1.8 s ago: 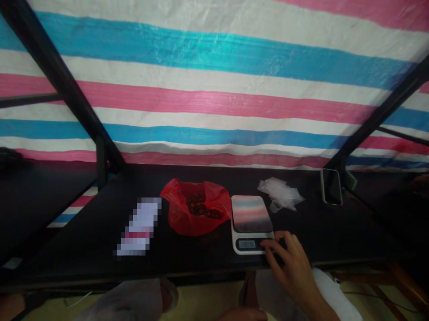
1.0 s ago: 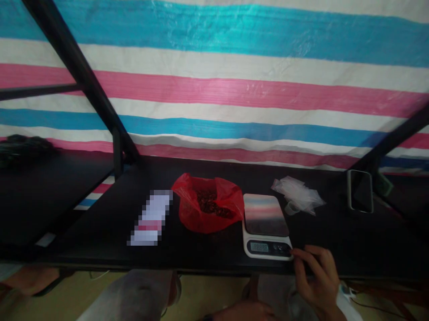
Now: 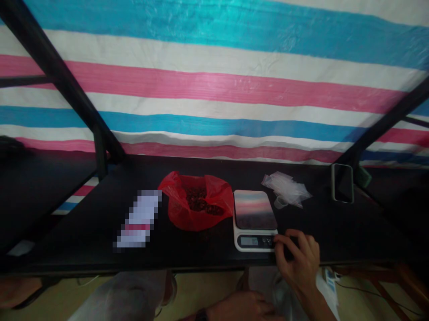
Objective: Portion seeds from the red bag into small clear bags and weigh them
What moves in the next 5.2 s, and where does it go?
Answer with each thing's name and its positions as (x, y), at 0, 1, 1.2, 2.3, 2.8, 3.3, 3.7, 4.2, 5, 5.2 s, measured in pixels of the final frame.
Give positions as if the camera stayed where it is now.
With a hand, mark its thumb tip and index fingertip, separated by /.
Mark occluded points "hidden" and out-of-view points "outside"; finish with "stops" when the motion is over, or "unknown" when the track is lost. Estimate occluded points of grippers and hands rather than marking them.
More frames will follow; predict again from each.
small clear zip bag: hidden hidden (290, 199) (211, 232) (188, 215) (204, 209) (188, 217) (175, 201) (179, 207) (175, 206)
small clear plastic cup: (280, 203) (280, 203) (280, 203) (280, 203) (280, 203) (222, 240) (187, 261) (205, 197) (198, 199) (195, 199)
right hand: (280, 239)/(274, 240) (278, 211)/(279, 212) (279, 199)/(281, 198) (219, 224)/(226, 237) (282, 212)/(286, 203) (227, 247)/(228, 229) (187, 262)/(188, 243) (200, 205)/(196, 192) (197, 202)/(192, 199) (193, 203)/(190, 200)

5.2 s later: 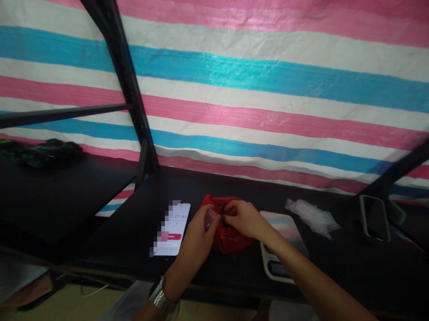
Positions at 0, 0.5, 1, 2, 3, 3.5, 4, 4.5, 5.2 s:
small clear zip bag: (211, 218) (216, 218) (230, 213) (225, 213) (211, 215) (205, 212) (216, 213) (225, 216) (219, 210)
small clear plastic cup: (228, 214) (235, 208) (235, 203) (231, 201) (232, 210) (227, 212) (235, 212) (231, 204) (228, 194)
left hand: (217, 214)/(218, 209) (221, 211)/(218, 199) (234, 211)/(232, 197) (233, 214)/(228, 193) (218, 212)/(214, 200) (213, 200)/(211, 199) (225, 213)/(217, 197) (234, 216)/(226, 197) (227, 209)/(217, 189)
right hand: (225, 218)/(222, 215) (239, 202)/(236, 200) (238, 200)/(237, 195) (235, 208)/(224, 199) (235, 208)/(230, 203) (226, 213)/(221, 208) (236, 207)/(232, 208) (236, 201)/(233, 193) (233, 198)/(231, 184)

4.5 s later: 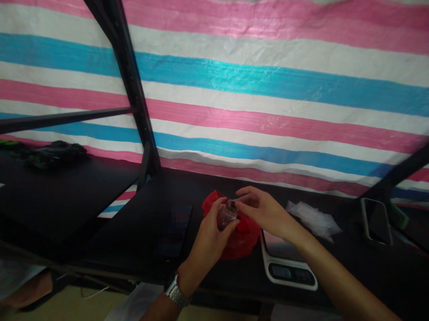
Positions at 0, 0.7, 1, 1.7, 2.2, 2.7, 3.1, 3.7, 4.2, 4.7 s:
small clear zip bag: (226, 218) (220, 212) (206, 215) (209, 224) (227, 218) (228, 215) (218, 206) (225, 223) (230, 226) (244, 233)
small clear plastic cup: (232, 206) (230, 196) (236, 214) (228, 209) (242, 201) (235, 204) (239, 214) (245, 218) (250, 220) (250, 220)
left hand: (235, 218)/(228, 199) (228, 211)/(219, 191) (203, 207)/(200, 190) (210, 217)/(209, 212) (238, 217)/(223, 197) (237, 215)/(226, 193) (221, 200)/(214, 186) (213, 192)/(227, 188) (223, 201)/(231, 190) (236, 218)/(246, 205)
right hand: (237, 203)/(234, 195) (234, 200)/(232, 187) (234, 214)/(231, 207) (225, 214)/(221, 205) (245, 197)/(242, 192) (237, 212)/(229, 195) (237, 210)/(234, 206) (248, 220)/(240, 214) (277, 224)/(262, 212) (260, 213)/(256, 217)

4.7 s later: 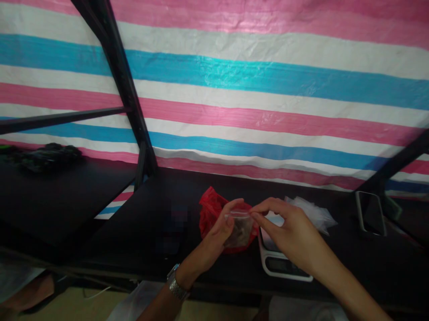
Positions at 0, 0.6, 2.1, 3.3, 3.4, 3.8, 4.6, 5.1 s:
small clear zip bag: (238, 228) (231, 227) (283, 222) (276, 226) (277, 229) (249, 246) (228, 247) (228, 239)
small clear plastic cup: (246, 216) (246, 216) (246, 216) hidden hidden hidden (224, 205) (223, 212)
left hand: (230, 215)/(242, 202) (215, 207)/(245, 227) (212, 245)/(223, 234) (247, 247)/(259, 248) (249, 246)/(261, 248) (262, 254)/(268, 231) (237, 253)/(239, 254) (240, 244)/(242, 240)
right hand: (254, 209)/(250, 213) (243, 212)/(238, 215) (242, 236)/(243, 235) (287, 212)/(284, 214) (283, 212)/(282, 215) (259, 231)/(257, 241) (221, 202)/(224, 201) (224, 216)/(221, 214)

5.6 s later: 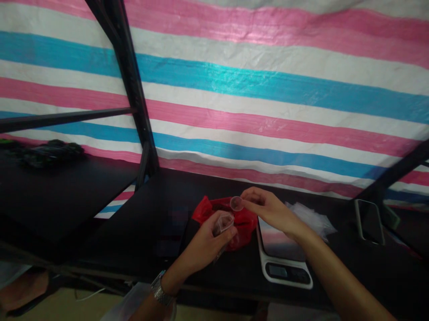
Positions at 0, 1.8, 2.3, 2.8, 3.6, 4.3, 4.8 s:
small clear zip bag: (225, 228) (281, 234) (279, 235) (279, 235) (279, 234) (240, 224) (238, 225)
small clear plastic cup: (237, 204) (225, 210) stops
left hand: (238, 226)/(236, 222) (227, 241)/(229, 220) (220, 235)/(224, 219) (225, 235)/(228, 222) (245, 246)/(252, 240) (240, 221)/(246, 229) (242, 223)/(245, 227)
right hand: (237, 202)/(237, 202) (292, 223)/(291, 220) (318, 235)/(312, 235) (309, 229)/(303, 230) (289, 220)/(287, 224) (233, 208)/(231, 211) (233, 209)/(229, 213)

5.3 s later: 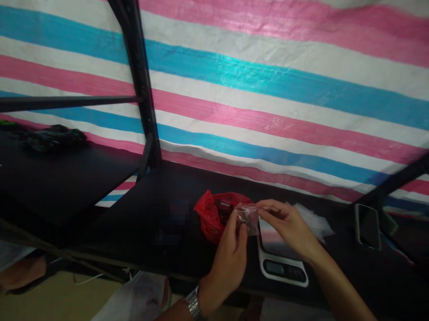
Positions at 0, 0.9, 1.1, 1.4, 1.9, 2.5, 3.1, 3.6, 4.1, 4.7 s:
small clear zip bag: (246, 219) (278, 234) (278, 234) (278, 234) (280, 234) (253, 225) (229, 249) (224, 241) (230, 217) (228, 211)
small clear plastic cup: (225, 205) (225, 205) (225, 205) (225, 205) (225, 205) (225, 205) (221, 206) (222, 208) (239, 201) (229, 200)
left hand: (245, 223)/(241, 207) (246, 227)/(253, 217) (247, 228)/(256, 220) (247, 229)/(257, 220) (251, 232)/(262, 224) (268, 232)/(260, 235) (229, 244)/(233, 245) (224, 238)/(228, 237) (240, 213)/(235, 216) (238, 212)/(233, 205)
right hand: (257, 211)/(254, 208) (343, 248)/(336, 243) (335, 246)/(329, 241) (334, 248)/(328, 244) (284, 218)/(281, 218) (239, 195)/(235, 200) (217, 203)/(220, 203) (222, 206)/(220, 203) (245, 201)/(241, 194) (237, 209)/(226, 201)

